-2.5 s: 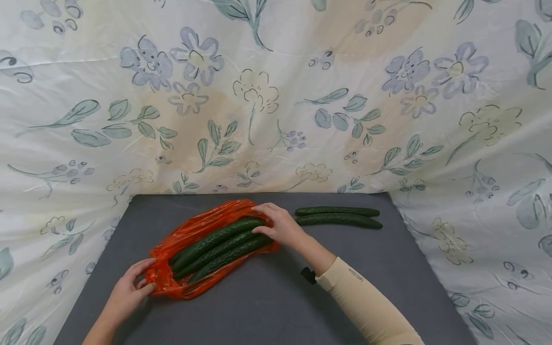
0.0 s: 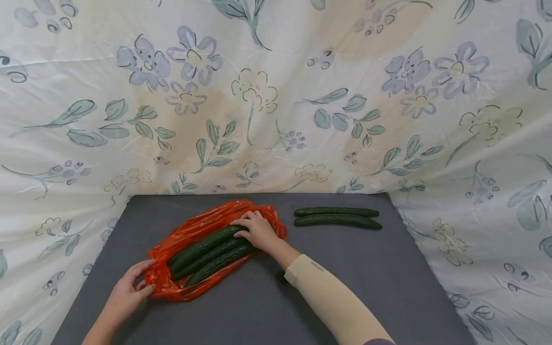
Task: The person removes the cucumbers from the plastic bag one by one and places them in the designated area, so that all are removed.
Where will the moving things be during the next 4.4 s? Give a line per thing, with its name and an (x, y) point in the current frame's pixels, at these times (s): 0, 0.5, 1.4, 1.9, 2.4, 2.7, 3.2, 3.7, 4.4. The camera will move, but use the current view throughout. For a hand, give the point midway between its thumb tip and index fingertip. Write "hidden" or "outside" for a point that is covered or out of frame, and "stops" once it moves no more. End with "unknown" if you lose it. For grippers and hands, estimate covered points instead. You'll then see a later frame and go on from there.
curved green cucumber: (213, 241) (210, 243) (212, 230) (237, 214) (255, 209) (268, 208) (281, 210) (299, 211) (319, 216)
right hand: (233, 231) (233, 232) (244, 218) (267, 208) (283, 207) (294, 207) (307, 210) (323, 213) (342, 219)

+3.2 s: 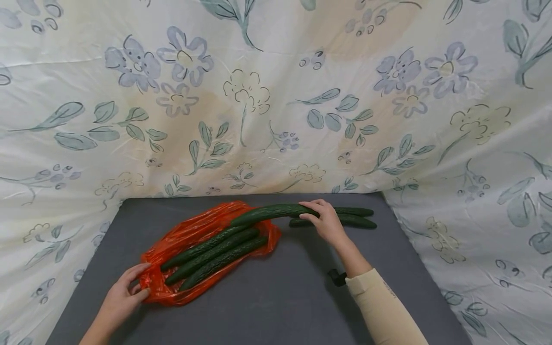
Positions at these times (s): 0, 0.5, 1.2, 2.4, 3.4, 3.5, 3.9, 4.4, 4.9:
curved green cucumber: (275, 211) (293, 212) (314, 217) (331, 229) (335, 228) stops
right hand: (302, 210) (318, 213) (337, 219) (352, 230) (354, 230) (351, 230) (340, 225) (317, 219) (276, 222)

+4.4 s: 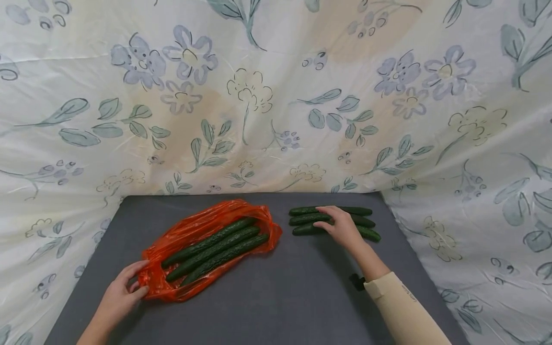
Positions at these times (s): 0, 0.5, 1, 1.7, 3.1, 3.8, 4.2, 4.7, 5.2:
long dark green cucumber: (224, 256) (224, 256) (224, 256) (224, 256) (221, 260) (220, 247) (238, 232) (278, 217) (312, 222)
right hand: (317, 217) (277, 220) (246, 228) (244, 239) (238, 254) (243, 241) (262, 230) (304, 219) (334, 225)

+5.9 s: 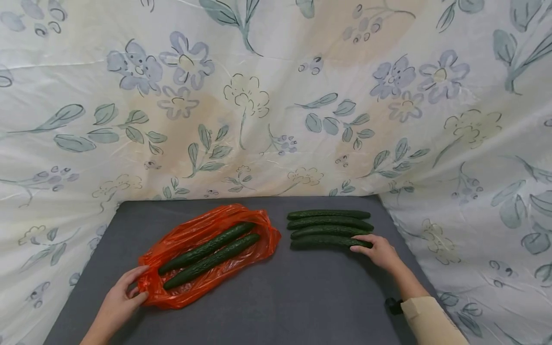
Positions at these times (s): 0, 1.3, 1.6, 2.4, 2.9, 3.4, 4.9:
right hand: (354, 244) (354, 241) (343, 232) (293, 218) (277, 220) (260, 224) (225, 251)

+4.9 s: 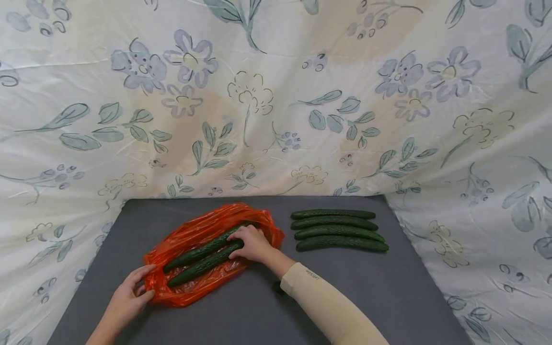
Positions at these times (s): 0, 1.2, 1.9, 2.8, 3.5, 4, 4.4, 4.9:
long dark green cucumber: (214, 260) (206, 249) (239, 228) (313, 233) (343, 251) stops
right hand: (228, 250) (230, 236) (266, 221) (337, 232) (363, 251) (362, 255) stops

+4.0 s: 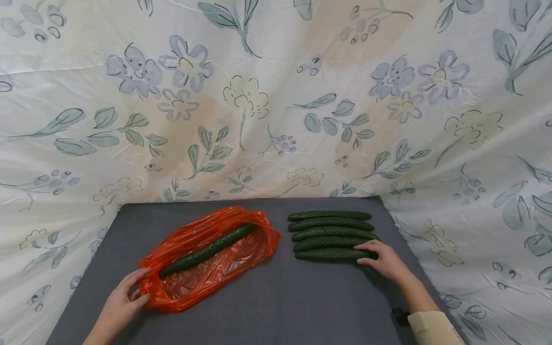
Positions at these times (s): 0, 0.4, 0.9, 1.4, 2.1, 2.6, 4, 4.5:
right hand: (358, 256) (358, 254) (357, 257) (356, 257) (356, 250) (333, 235) (232, 240) (234, 239)

